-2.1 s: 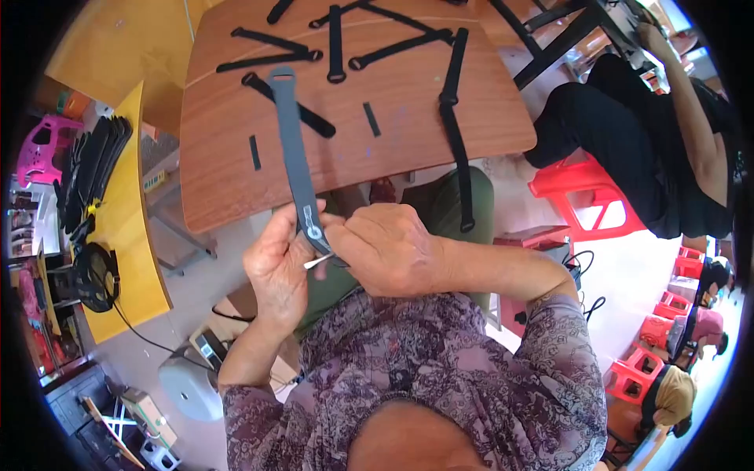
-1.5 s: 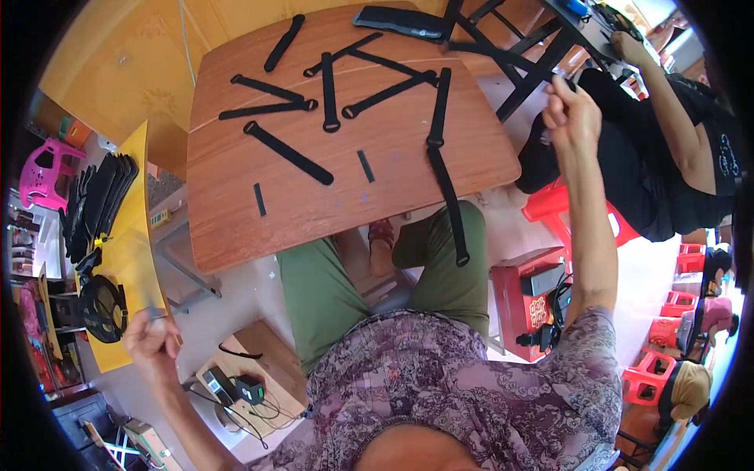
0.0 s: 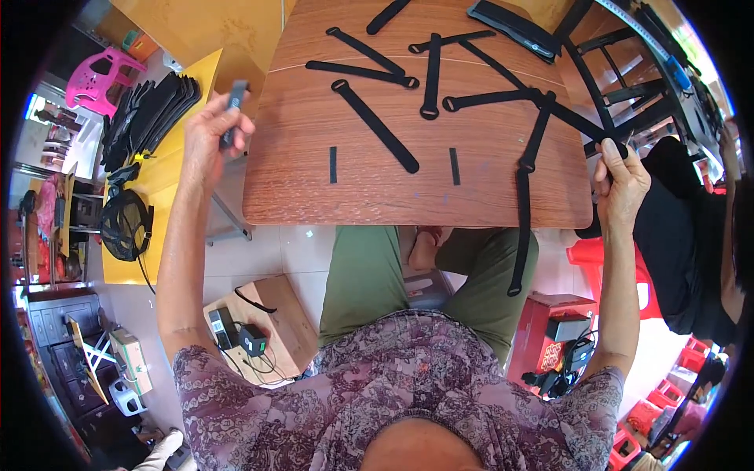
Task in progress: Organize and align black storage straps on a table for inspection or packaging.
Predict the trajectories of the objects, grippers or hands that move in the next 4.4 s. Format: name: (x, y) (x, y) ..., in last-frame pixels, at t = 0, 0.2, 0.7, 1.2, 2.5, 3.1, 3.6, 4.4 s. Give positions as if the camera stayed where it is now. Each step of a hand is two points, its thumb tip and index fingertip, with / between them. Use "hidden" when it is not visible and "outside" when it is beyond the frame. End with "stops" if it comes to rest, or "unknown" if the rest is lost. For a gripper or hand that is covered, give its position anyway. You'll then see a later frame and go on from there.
black strap with grey logo side: (233, 115) (252, 55) (296, 103) stops
black strap with grey logo side: (575, 120) (573, 121) (570, 127) (505, 164) (382, 195) (389, 222) (384, 224) (372, 229)
small blue-handled screwdriver: hidden hidden hidden hidden (519, 77) (457, 51) (451, 51) hidden
left hand: (235, 106)/(247, 97) (238, 93)/(240, 81) (315, 118)/(290, 123) (453, 138)/(457, 160) (395, 184)/(411, 187) (402, 214)/(420, 220) (389, 206)/(413, 219) (366, 200)/(396, 197)
right hand: (608, 140)/(603, 149) (603, 142)/(600, 153) (599, 145)/(593, 153) (536, 195)/(538, 182) (536, 96)/(526, 85) (462, 62)/(465, 61) (450, 49)/(462, 50) (434, 229)/(420, 216)

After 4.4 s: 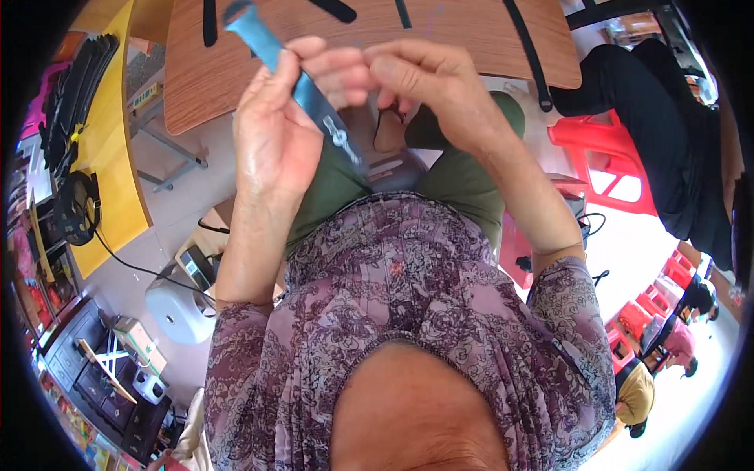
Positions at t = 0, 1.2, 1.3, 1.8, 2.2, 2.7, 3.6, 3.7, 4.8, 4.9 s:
black strap with grey logo side: (299, 87) (314, 59) (322, 65) (316, 104) (286, 92) (312, 30) (307, 11) (306, 11) (312, 8) (312, 9)
black strap with loop end: (330, 6) (330, 6) (330, 6) outside outside stops
left hand: (283, 53)/(324, 44) (237, 75)/(241, 72) (248, 86)/(251, 80) (251, 121)/(257, 107) (214, 107)/(231, 89) (237, 51)/(240, 53) (233, 32)/(237, 35) stops
right hand: (378, 69)/(361, 64) (417, 49)/(409, 48) (423, 52)/(417, 54) (335, 7)/outside (327, 37)/(319, 23) (396, 17)/(391, 21) outside/(392, 0) outside/(393, 1) outside outside

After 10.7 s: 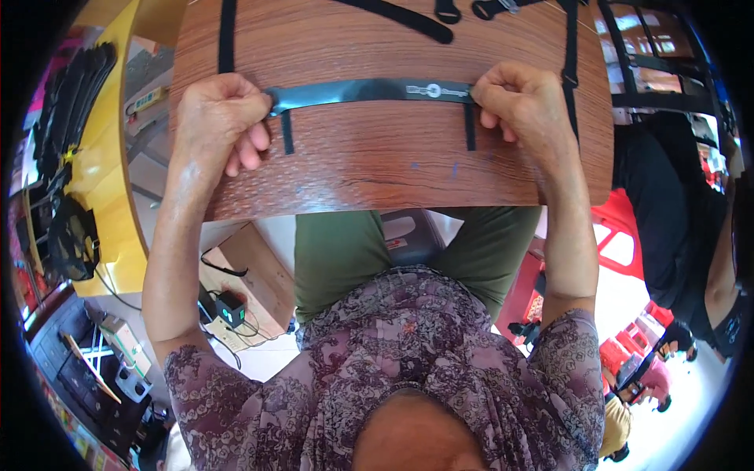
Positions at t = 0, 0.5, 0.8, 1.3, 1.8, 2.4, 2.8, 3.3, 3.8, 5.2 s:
black strap with grey logo side: (371, 88) (368, 89) (367, 89) (365, 89) (365, 89) (365, 91) (375, 88) (377, 88) (355, 89) (355, 89)
left hand: (264, 97)/(264, 109) (265, 100)/(261, 111) (264, 95)/(263, 105) (262, 94)/(261, 107) (262, 103)/(258, 106) (266, 79)/(254, 92) (275, 88)/(252, 94) (276, 89)/(256, 93) (242, 100)/(239, 88) (211, 40)/(204, 33)
right hand: (484, 89)/(482, 100) (480, 88)/(479, 99) (481, 89)/(480, 100) (479, 88)/(479, 98) (477, 86)/(478, 96) (482, 92)/(482, 102) (478, 89)/(478, 99) (477, 91)/(483, 101) (521, 83)/(512, 86) (501, 97)/(501, 71)

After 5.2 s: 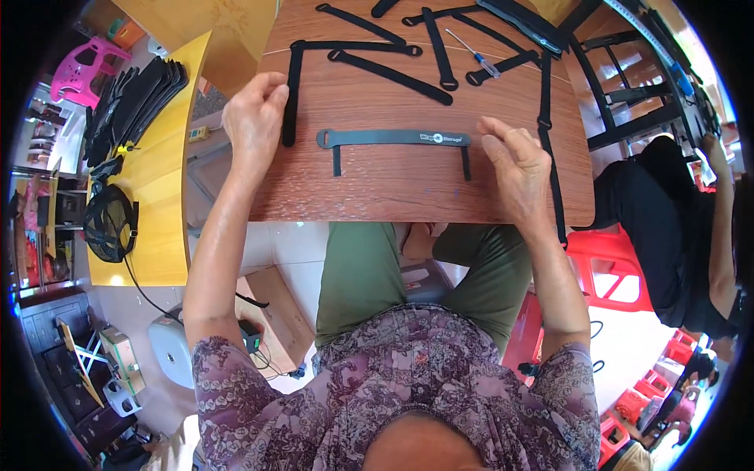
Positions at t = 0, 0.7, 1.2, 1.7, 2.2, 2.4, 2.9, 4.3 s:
black strap with grey logo side: (292, 94) (300, 101) (310, 105) (266, 130) (275, 102) (281, 95) (277, 101) (406, 122)
black strap with loop end: (359, 46) (359, 46) (359, 46) (359, 46) (359, 46) (355, 46) (346, 36) (382, 55)
left hand: (287, 87)/(281, 81) (305, 82)/(292, 79) (310, 59)/(295, 66) (305, 53)/(300, 50) (288, 44)/(284, 44) (302, 45)/(291, 42) (312, 48)/(310, 48) (299, 84)/(335, 80)
right hand: (488, 141)/(486, 122) (340, 70)/(344, 54) (329, 79)/(341, 53) (331, 79)/(344, 54) (324, 73)/(337, 52) (330, 71)/(345, 60) (326, 45)/(329, 39) (427, 144)/(424, 153)

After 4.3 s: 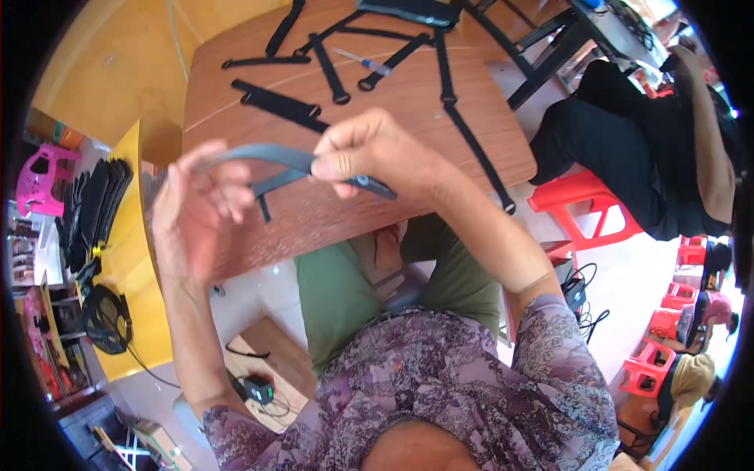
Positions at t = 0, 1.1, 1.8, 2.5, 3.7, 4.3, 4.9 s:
black strap with grey logo side: (295, 158) (436, 187) (462, 235) (450, 239) (463, 239) stops
stack of black straps: (408, 8) (408, 8) (408, 8) (408, 8) outside outside outside
left hand: (189, 168)/(220, 149) (411, 234)/(420, 212) (463, 254)/(467, 260) (457, 253)/(463, 262) (468, 251)/(470, 264) stops
right hand: (316, 171)/(320, 179) (468, 192)/(464, 186) (508, 144)/(499, 149) (422, 27)/(422, 15) outside outside outside

